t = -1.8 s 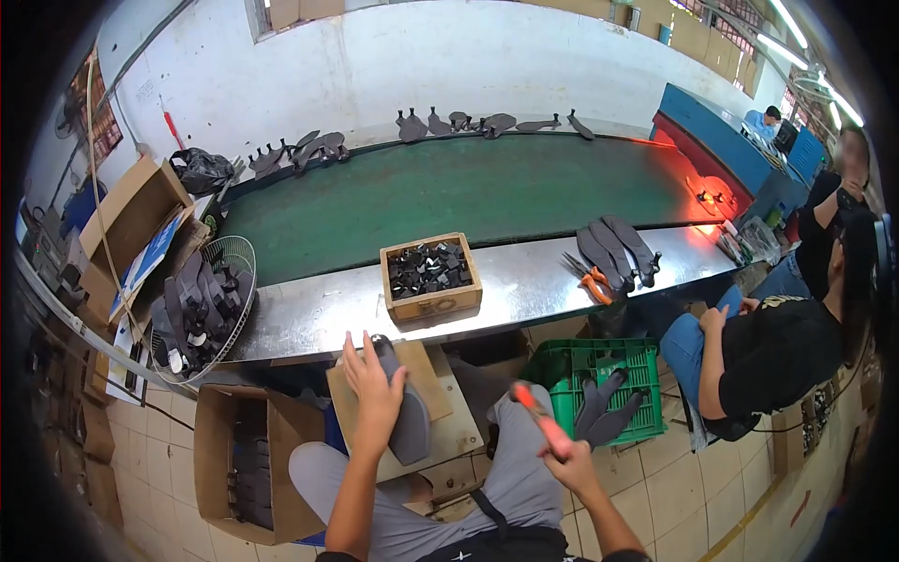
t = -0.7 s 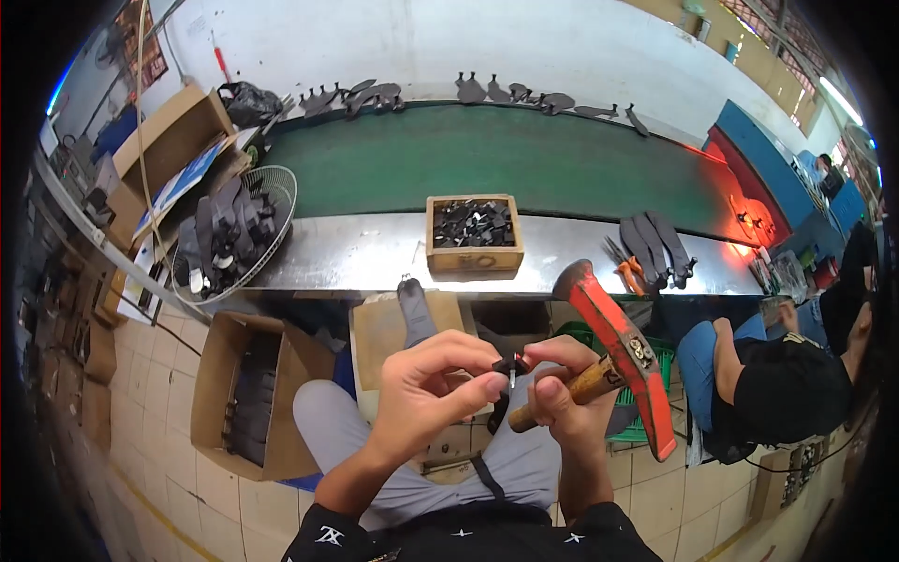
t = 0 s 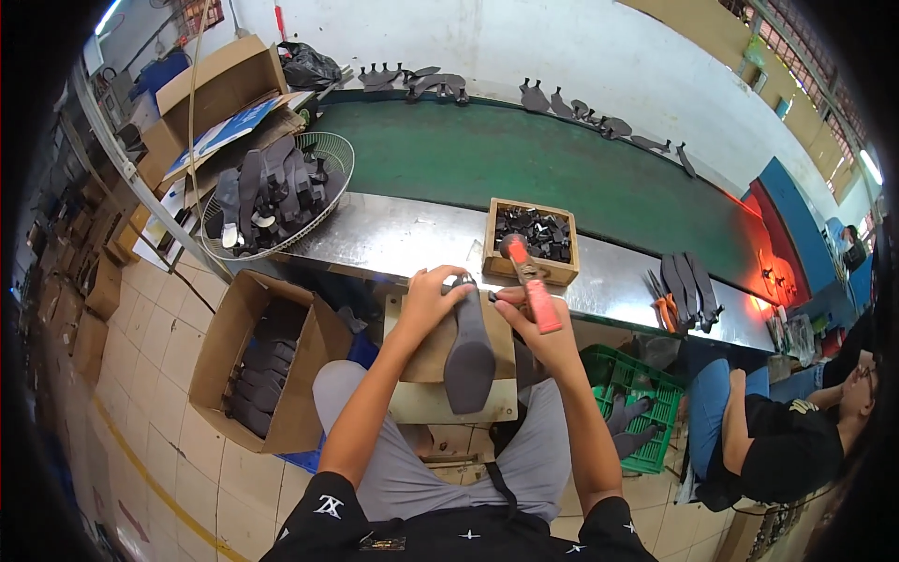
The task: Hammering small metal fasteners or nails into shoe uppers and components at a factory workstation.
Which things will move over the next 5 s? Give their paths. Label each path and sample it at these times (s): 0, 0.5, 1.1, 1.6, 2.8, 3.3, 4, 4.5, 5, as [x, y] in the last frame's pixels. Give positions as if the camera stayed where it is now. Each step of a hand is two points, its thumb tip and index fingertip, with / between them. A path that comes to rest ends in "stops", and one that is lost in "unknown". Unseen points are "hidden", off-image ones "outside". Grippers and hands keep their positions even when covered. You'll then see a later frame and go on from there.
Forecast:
red-headed hammer with wooden handle: [535, 295] [484, 309] [512, 313] [493, 317] [465, 362] stops
dark grey heeled shoe sole: [469, 348] [470, 378] [468, 378] [473, 378] [449, 543] [457, 541] [289, 186] hidden hidden
dark grey heeled shoe sole: [702, 287] [702, 287] [702, 287] [702, 287] [702, 287] [702, 287] [711, 288] [635, 324] [407, 395]
small black heel tip with pin: [493, 296] [463, 313] [466, 310] [466, 313] [492, 498] [504, 480] hidden hidden hidden
left hand: [470, 292]/[461, 275] [463, 326]/[460, 307] [466, 324]/[464, 309] [470, 335]/[433, 263] [483, 519]/[492, 517] [488, 500]/[489, 497] [257, 178]/[234, 176] [407, 221]/[415, 176] [402, 335]/[376, 270]
right hand: [499, 309]/[503, 294] [479, 315]/[480, 303] [508, 339]/[505, 322] [498, 336]/[497, 309] [497, 513]/[482, 490] [516, 504]/[506, 484] [714, 311]/[718, 315] [707, 234]/[709, 236] [473, 358]/[509, 285]

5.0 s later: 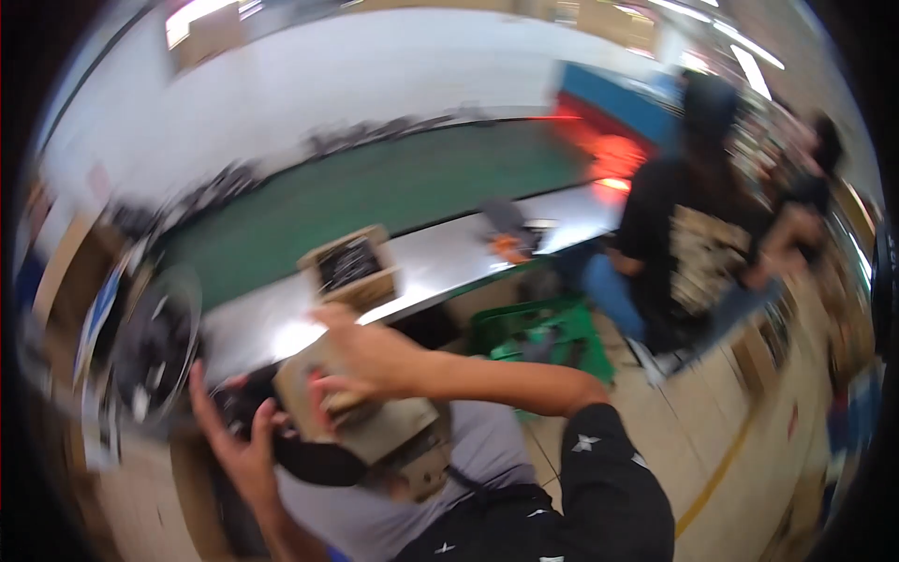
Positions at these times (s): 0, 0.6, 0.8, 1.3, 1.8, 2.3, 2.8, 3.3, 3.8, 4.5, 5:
red-headed hammer with wooden handle: [340, 400] [537, 374] [549, 371] [520, 345] [473, 321] [337, 329] [321, 367] [347, 342] [334, 348] [331, 345] [339, 338]
dark grey heeled shoe sole: [298, 447] [344, 408] [337, 409] [337, 409] [337, 409] [355, 411] [362, 416] [355, 414] [359, 417] [354, 414] [385, 464]
small black heel tip with pin: hidden hidden hidden [352, 278] [365, 350] [321, 353] [319, 357] [317, 361] [319, 362] [317, 364] [344, 403]
left hand: [258, 401]/[217, 364] [305, 325]/[286, 313] [323, 274]/[328, 268] [348, 271]/[352, 278] [355, 365]/[362, 354] [327, 363]/[315, 353] [326, 375]/[312, 362] [325, 370]/[317, 357] [326, 372]/[320, 362] [331, 383]/[275, 347] [344, 415]/[341, 405]
right hand: [328, 390]/[312, 319] [505, 390]/[503, 387] [520, 380]/[513, 384] [486, 344]/[475, 340] [380, 369]/[372, 339] [332, 348]/[331, 337] [325, 369]/[318, 357] [349, 372]/[342, 349] [338, 377]/[330, 356] [343, 378]/[334, 351] [347, 362]/[333, 332]

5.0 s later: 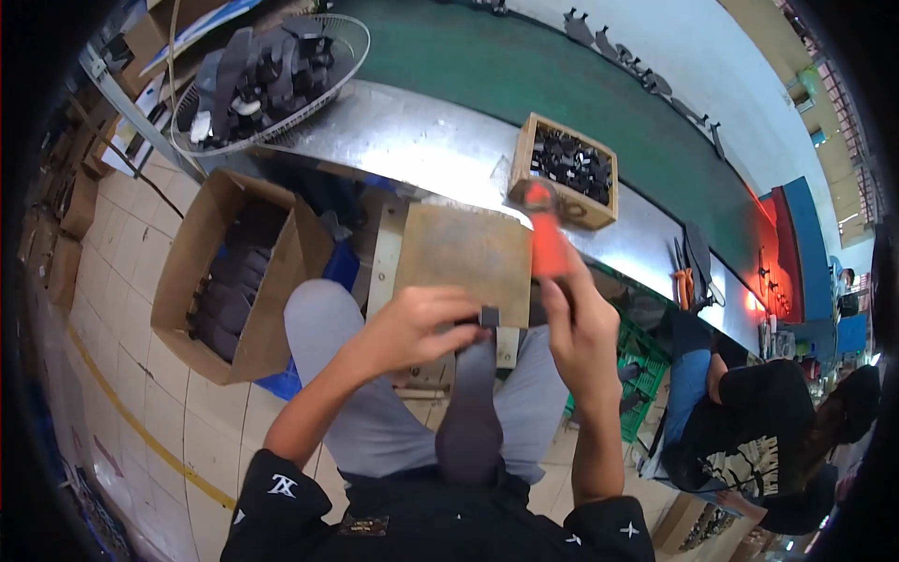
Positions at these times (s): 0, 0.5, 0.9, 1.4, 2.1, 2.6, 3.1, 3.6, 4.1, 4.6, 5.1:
red-headed hammer with wooden handle: [549, 250] [481, 295] [481, 295] [481, 295] [481, 295] [481, 295] [481, 295] [478, 290] [650, 417] [648, 383] [695, 349]
dark grey heeled shoe sole: [472, 407] [466, 551] outside outside [419, 173] [285, 65] hidden hidden hidden hidden hidden
dark grey heeled shoe sole: [698, 257] [698, 257] [698, 257] [698, 257] [698, 257] [704, 260] [746, 205] [413, 288] [462, 300] stops
small black heel tip with pin: [489, 316] [508, 493] outside outside hidden hidden hidden hidden hidden hidden hidden
left hand: [478, 329]/[482, 313] [489, 519]/[500, 518] outside outside [326, 89]/[335, 97] [257, 41]/[236, 37] [654, 131]/[649, 71] [439, 208]/[431, 156] [520, 176]/[518, 157] [551, 135]/[551, 134] [609, 319]/[619, 306]
right hand: [541, 286]/[557, 244] [516, 507]/[494, 461] outside/[504, 551] outside/[507, 542] [616, 348]/[605, 338] [709, 286]/[711, 291] [778, 225]/[783, 224] [513, 332]/[535, 276] [622, 405]/[617, 412] [624, 368]/[614, 376] [626, 341]/[637, 302]

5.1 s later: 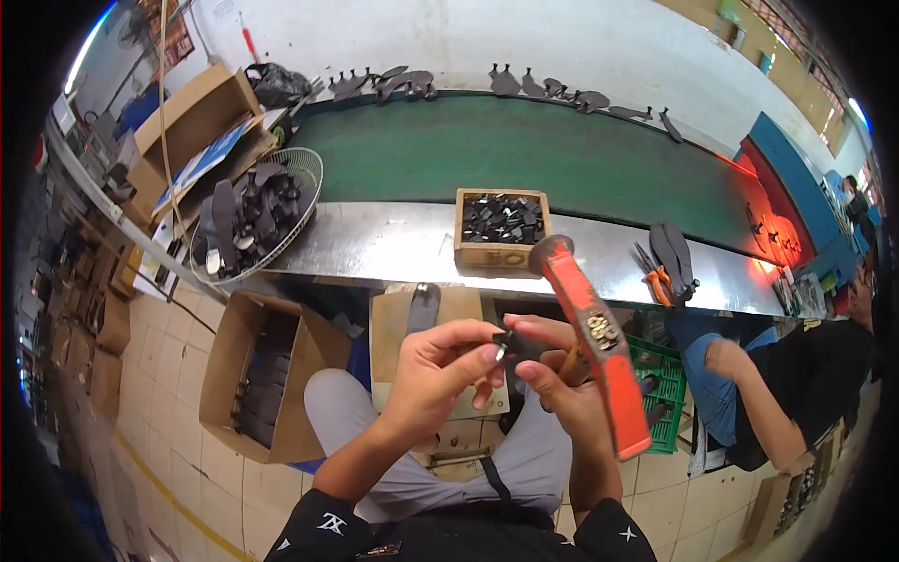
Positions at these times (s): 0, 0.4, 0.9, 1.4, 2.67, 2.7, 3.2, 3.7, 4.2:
red-headed hammer with wooden handle: [593, 348] [526, 312] [440, 298] [437, 330] [436, 313] [433, 318] [481, 291] [460, 308] [430, 346]
dark grey heeled shoe sole: [423, 312] [418, 362] [446, 380] [448, 389] [446, 382] [445, 381] [446, 381] [449, 382] [413, 503]
small black heel tip with pin: [508, 346] [475, 327] [430, 315] hidden [436, 310] [435, 311] [436, 310] [442, 312] [431, 441]
left hand: [487, 347]/[503, 334] [434, 307]/[426, 287] [440, 324]/[435, 307] [435, 325]/[432, 305] [438, 322]/[435, 310] [438, 322]/[436, 310] [441, 336]/[412, 278] [443, 338]/[437, 312] [428, 465]/[425, 459]
right hand: [517, 361]/[522, 326] [478, 337]/[482, 318] [445, 313]/[446, 295] [464, 320]/[440, 311] [452, 343]/[450, 307] [448, 345]/[448, 312] [471, 352]/[468, 308] [460, 354]/[460, 324] [457, 358]/[442, 332]

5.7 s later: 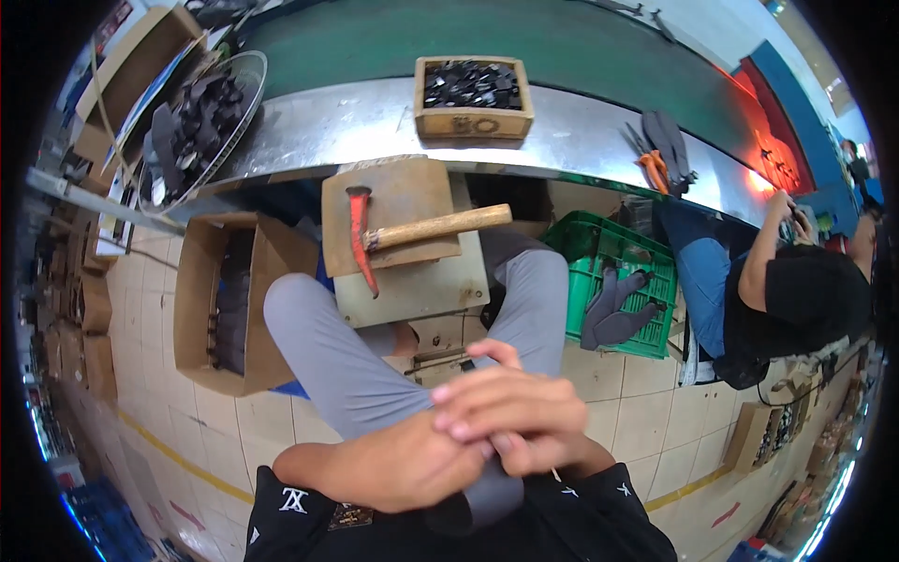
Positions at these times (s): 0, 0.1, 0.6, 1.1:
dark grey heeled shoe sole: [485, 495] [477, 471] [454, 444] [415, 455]
small black heel tip with pin: hidden hidden [443, 366] [417, 381]
left hand: [486, 468]/[510, 440] [477, 433]/[492, 408] [442, 389]/[449, 386] [419, 401]/[442, 416]
right hand: [486, 433]/[453, 422] [477, 411]/[446, 398] [438, 375]/[412, 359] [437, 396]/[386, 359]

